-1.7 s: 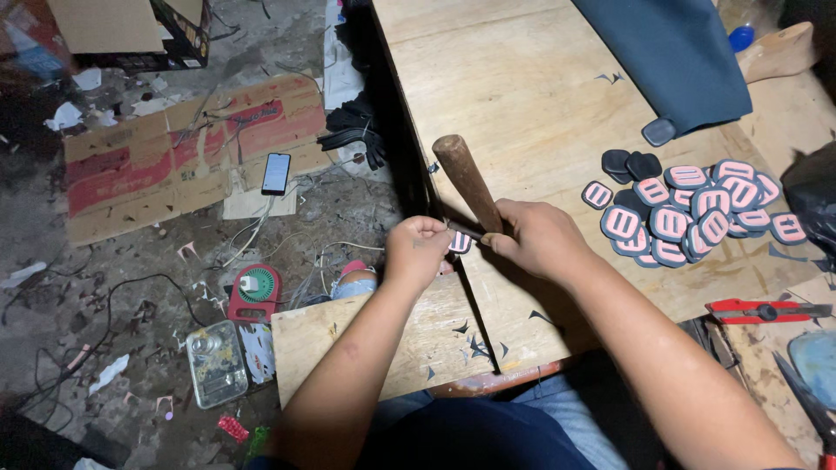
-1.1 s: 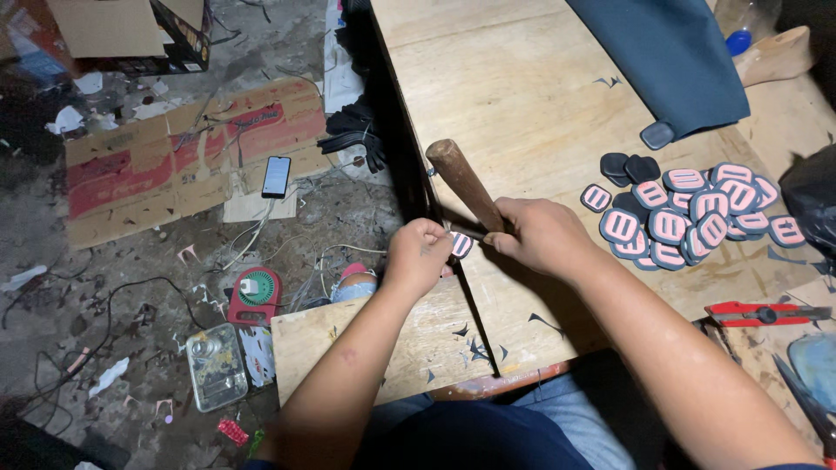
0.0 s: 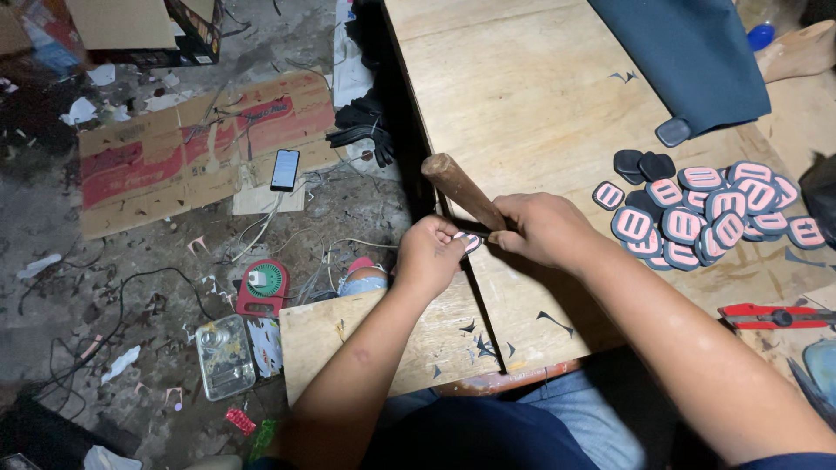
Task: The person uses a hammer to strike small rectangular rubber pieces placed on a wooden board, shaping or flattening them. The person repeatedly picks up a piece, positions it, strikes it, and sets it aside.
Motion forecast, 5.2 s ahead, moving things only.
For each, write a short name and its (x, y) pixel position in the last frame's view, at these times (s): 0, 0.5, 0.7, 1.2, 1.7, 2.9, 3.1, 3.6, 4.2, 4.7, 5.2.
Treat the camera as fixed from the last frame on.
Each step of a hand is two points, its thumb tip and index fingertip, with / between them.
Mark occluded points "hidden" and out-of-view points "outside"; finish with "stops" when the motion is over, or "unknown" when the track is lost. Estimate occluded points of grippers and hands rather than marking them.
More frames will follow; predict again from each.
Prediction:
wooden-handled hammer: (470, 200) (626, 333) (613, 437) outside (475, 416) (484, 411) (468, 389) (461, 376) (458, 373) (444, 374) (462, 372)
black and pink rubber piece: (468, 242) (442, 309) (438, 388) (440, 410) (438, 401) (408, 389) (407, 386) (404, 375) (402, 383) (402, 364) (404, 361)
left hand: (470, 240)/(457, 238) (443, 312)/(436, 303) (432, 387)/(429, 377) (438, 442)/(440, 420) (441, 435)/(442, 410) (411, 405)/(403, 382) (410, 403)/(409, 392) (417, 390)/(402, 371) (415, 401)/(402, 363) (413, 376)/(392, 349) (402, 380)/(408, 361)
right hand: (495, 242)/(501, 222) (570, 338)/(576, 310) (593, 417)/(570, 377) outside (483, 441)/(482, 412) (482, 440)/(482, 394) (465, 415)/(467, 389) (458, 399)/(459, 356) (457, 396)/(458, 355) (449, 398)/(444, 361) (462, 400)/(461, 357)

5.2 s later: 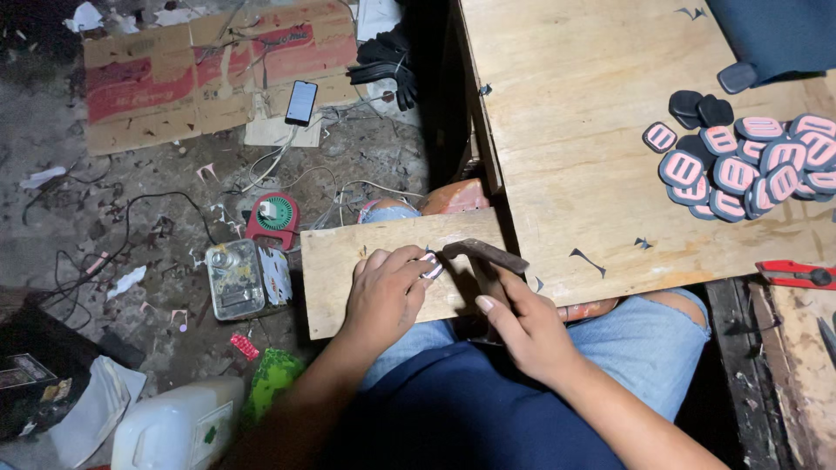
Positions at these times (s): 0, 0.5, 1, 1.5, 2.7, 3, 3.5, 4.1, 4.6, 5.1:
wooden-handled hammer: (489, 277) (508, 265) (598, 220) (624, 230) (624, 230) (624, 230) (617, 220) (638, 181) (548, 46) (536, 78)
black and pink rubber piece: (428, 265) (432, 262) (460, 248) (498, 254) (705, 83) stops
black and pink rubber piece: (679, 168) (679, 168) (679, 168) (679, 168) (654, 156) (607, 178) (490, 172) (497, 161) (503, 157) (498, 162)
left hand: (424, 285)/(432, 266) (437, 278)/(429, 260) (445, 250)/(449, 238) (489, 258)/(491, 243) (463, 249)/(467, 238) (486, 246)/(486, 234) (500, 172)/(507, 162) (501, 154)/(502, 144) (510, 145)/(512, 139) (501, 146)/(499, 143)
right hand: (486, 305)/(487, 266) (513, 300)/(523, 254) (591, 247)/(613, 209) (545, 270)/(555, 277) (653, 155)/(683, 128) (614, 174)/(627, 173) (610, 277)/(641, 233) (586, 197)/(608, 164) (537, 118)/(559, 99) (538, 141)/(558, 126)

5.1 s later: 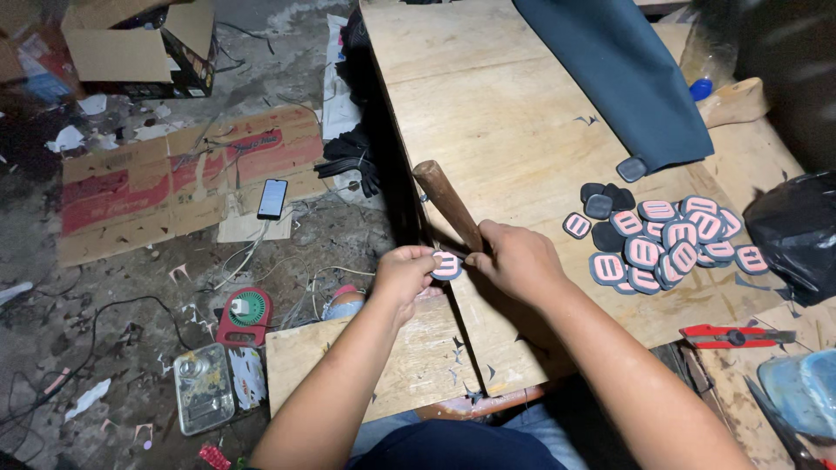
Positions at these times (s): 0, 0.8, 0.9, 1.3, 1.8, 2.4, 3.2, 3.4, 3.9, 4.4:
right hand: (468, 260)/(485, 245) (470, 262)/(486, 245) (468, 260)/(483, 242) (466, 259)/(477, 241) (468, 257)/(480, 238) (470, 254)/(481, 236) (473, 254)/(484, 235) (464, 250)/(473, 231) stops

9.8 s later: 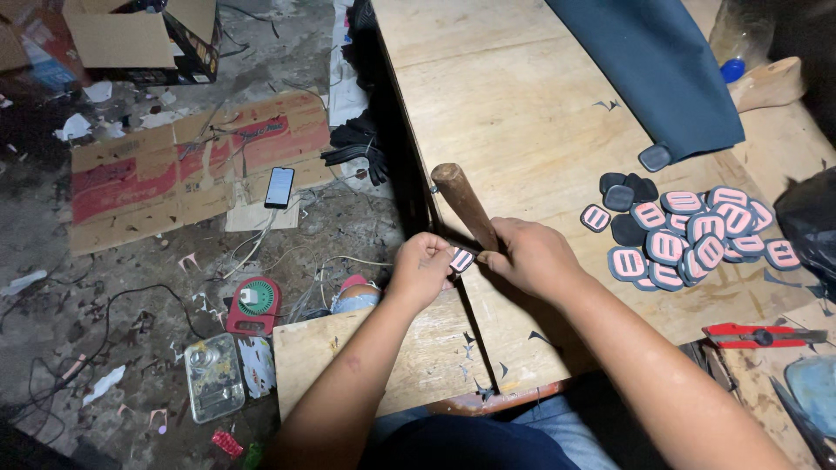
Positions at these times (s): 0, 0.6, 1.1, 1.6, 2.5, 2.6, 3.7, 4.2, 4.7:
wooden-handled hammer: (470, 213) (457, 211) (462, 218) (599, 391) (499, 437) (479, 439) (473, 422) (495, 408) (487, 407)
black and pink rubber piece: (461, 260) (462, 258) (463, 260) (445, 338) (430, 427) (429, 427) (432, 413) (434, 408) (430, 404)
left hand: (451, 251)/(450, 248) (460, 255)/(452, 250) (458, 252)/(447, 251) (441, 338)/(441, 329) (428, 457)/(431, 439) (429, 457)/(432, 438) (438, 425)/(422, 408) (435, 429)/(431, 393) (435, 420)/(430, 386)
right hand: (485, 259)/(486, 236) (486, 252)/(496, 233) (496, 257)/(499, 238) (592, 373)/(568, 345) (490, 468)/(490, 442) (485, 465)/(484, 437) (478, 449)/(480, 408) (492, 441)/(496, 399) (490, 441)/(494, 396)

